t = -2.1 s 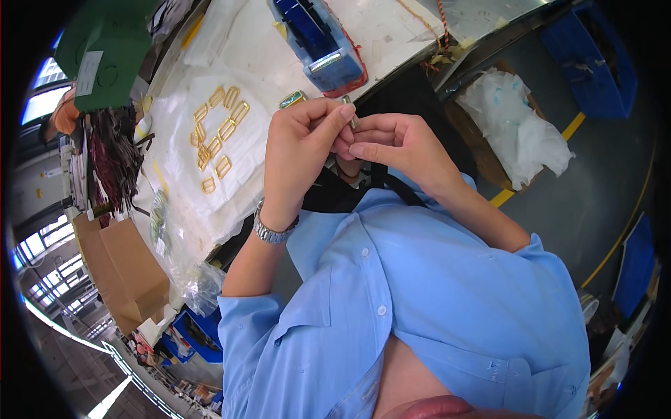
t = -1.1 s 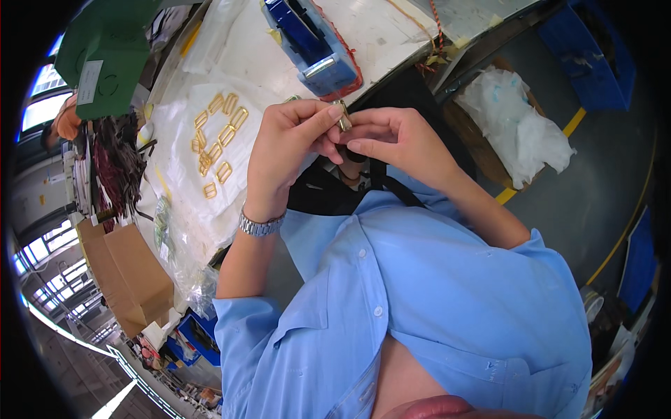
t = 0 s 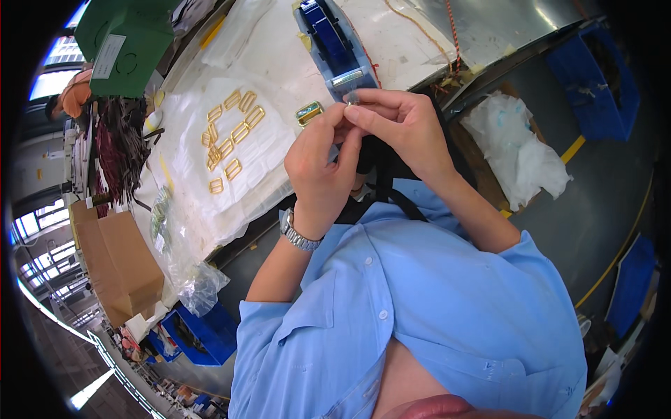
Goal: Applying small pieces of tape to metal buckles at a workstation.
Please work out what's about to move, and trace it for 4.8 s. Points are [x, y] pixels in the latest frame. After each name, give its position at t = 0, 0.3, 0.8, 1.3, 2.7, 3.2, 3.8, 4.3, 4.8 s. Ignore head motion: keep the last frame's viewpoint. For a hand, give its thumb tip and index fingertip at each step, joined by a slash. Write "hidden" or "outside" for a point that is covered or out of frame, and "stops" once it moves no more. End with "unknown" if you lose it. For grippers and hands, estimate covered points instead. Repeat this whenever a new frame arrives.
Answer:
gold metal buckle: [349, 106] [355, 122] [364, 151] [360, 173] [344, 167] [309, 111] stops
left hand: [355, 126]/[349, 102] [351, 118]/[351, 91] [362, 164]/[355, 137] [352, 182]/[347, 149] [340, 180]/[342, 154] [310, 123]/[303, 104] [328, 41]/[328, 18] [306, 38]/[286, 3] [226, 178]/[224, 172]
right hand: [353, 115]/[346, 97] [357, 103]/[345, 96] [378, 165]/[368, 147] [376, 187]/[365, 160] [357, 160]/[349, 156] [390, 74]/[384, 66] [362, 117]/[364, 117] [391, 180]/[394, 180] [382, 183]/[381, 184]

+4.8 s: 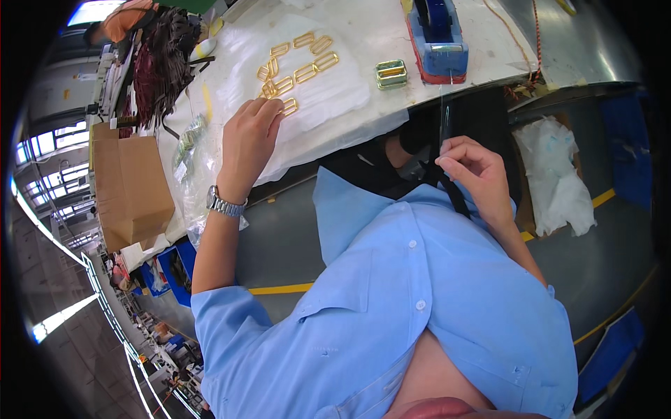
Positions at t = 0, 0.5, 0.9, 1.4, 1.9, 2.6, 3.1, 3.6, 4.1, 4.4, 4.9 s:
gold metal buckle: [287, 107] [361, 128] [430, 154] [442, 155] [443, 153] [441, 153] [442, 152] [445, 148] [445, 148] [447, 145] [448, 135]
strip of clear blue tape: [446, 120] [447, 129] [443, 122] [445, 115] [443, 115] [442, 113] [444, 107] stops
left hand: [277, 115]/[277, 109] [270, 100]/[271, 98] [422, 158]/[428, 152] [439, 156]/[443, 154] [442, 154]/[444, 152] [437, 149]/[444, 145] [436, 142]/[441, 143] [437, 137]/[443, 145] [436, 134]/[443, 143] [440, 131]/[445, 141] [443, 132]/[451, 146]
right hand: [443, 163]/[441, 163] [450, 168]/[444, 170] [449, 170]/[443, 169] [451, 172]/[439, 165] [457, 155]/[434, 157] [451, 178]/[435, 172] [442, 175]/[448, 117] [444, 178]/[460, 106] [443, 172]/[456, 108] [444, 166]/[455, 110] [444, 154]/[455, 111]

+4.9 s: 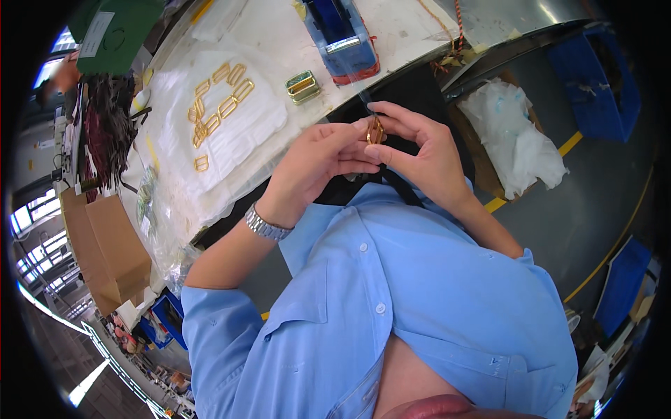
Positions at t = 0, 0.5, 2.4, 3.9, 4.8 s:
gold metal buckle: [374, 131] [370, 127] [354, 91] [378, 122] [303, 82]
strip of clear blue tape: [366, 101] [364, 101] [348, 77] hidden hidden
left hand: [366, 130]/[381, 140] [369, 142]/[362, 128] [334, 101]/[331, 99] [360, 138]/[358, 111] [302, 94]/[294, 74]
right hand: [372, 151]/[377, 104] [370, 137]/[367, 107] [349, 110]/[347, 87] [386, 138]/[382, 110] [375, 204]/[343, 155]

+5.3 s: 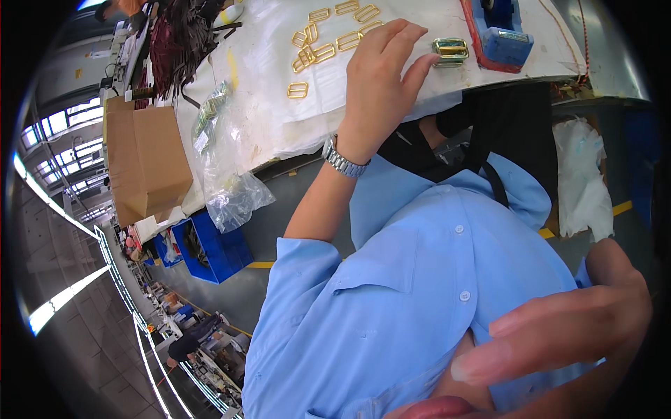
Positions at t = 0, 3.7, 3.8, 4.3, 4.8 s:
gold metal buckle: [298, 91] [298, 91] [298, 91] [302, 85] [292, 56]
left hand: [432, 57]/[425, 31] [291, 98]/[293, 88] [293, 99]/[295, 89] [298, 103]/[302, 92] [292, 68]/[289, 67]
right hand: outside/[495, 381] [525, 36]/[509, 34] [517, 33]/[502, 36] [515, 36]/[504, 37] [499, 30]/[498, 36]

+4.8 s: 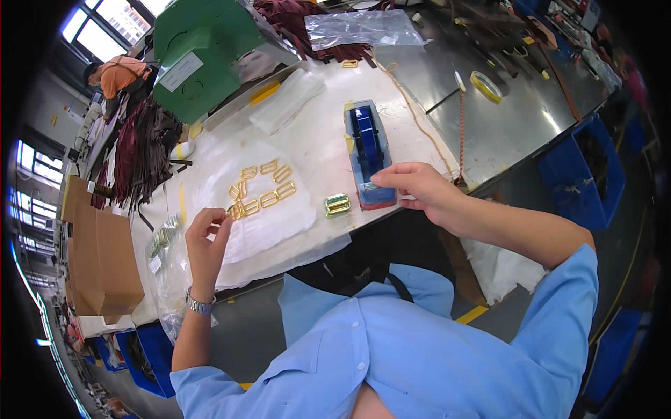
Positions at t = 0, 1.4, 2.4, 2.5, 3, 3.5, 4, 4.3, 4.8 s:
gold metal buckle: [228, 215] [369, 266] [377, 257] [377, 256] [380, 257] [376, 262] [378, 256] [379, 254] [379, 250]
left hand: [228, 220]/[226, 220] [366, 269]/[368, 270] [378, 264]/[378, 264] [377, 266]/[376, 265] [379, 263]/[381, 258] [374, 256]/[377, 258] [377, 245]/[379, 256] [378, 243]/[380, 257] [377, 238]/[383, 253]
right hand: [373, 177]/[375, 180] [384, 275]/[382, 271] [377, 277]/[373, 263] [378, 276]/[375, 263] [380, 274]/[375, 269] [376, 284]/[377, 272] [375, 277]/[385, 225] [379, 274]/[386, 224] [374, 266]/[380, 231]

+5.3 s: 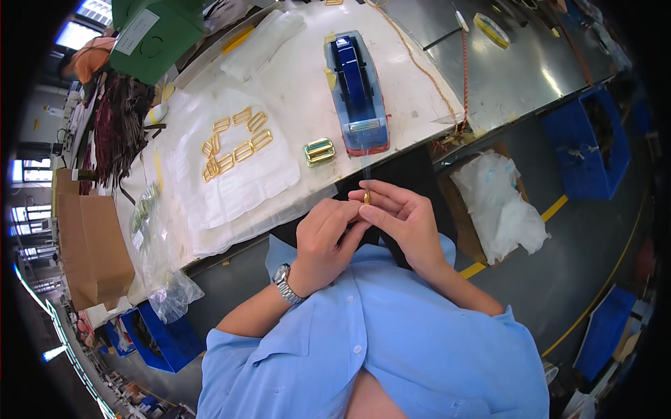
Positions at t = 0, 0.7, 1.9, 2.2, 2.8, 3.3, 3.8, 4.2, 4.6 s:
gold metal buckle: [366, 198] [362, 178] [365, 161] [362, 161] [363, 163] [361, 163] [364, 159] [366, 154] [369, 156]
strip of clear blue tape: [367, 172] [362, 158] [365, 153] hidden hidden hidden hidden hidden hidden
left hand: [365, 220]/[364, 207] [364, 169]/[357, 188] [363, 181]/[362, 174] [360, 179]/[359, 172] [365, 178]/[364, 167] [360, 177]/[362, 168] [364, 168]/[365, 167] [363, 154]/[367, 162] [368, 154]/[371, 166]
right hand: [365, 209]/[363, 182] [368, 204]/[360, 176] [362, 172]/[362, 159] [364, 167]/[372, 139] [369, 178]/[374, 140] [369, 180]/[371, 150] [369, 180]/[371, 158] [369, 171]/[374, 153] [373, 177]/[367, 160]

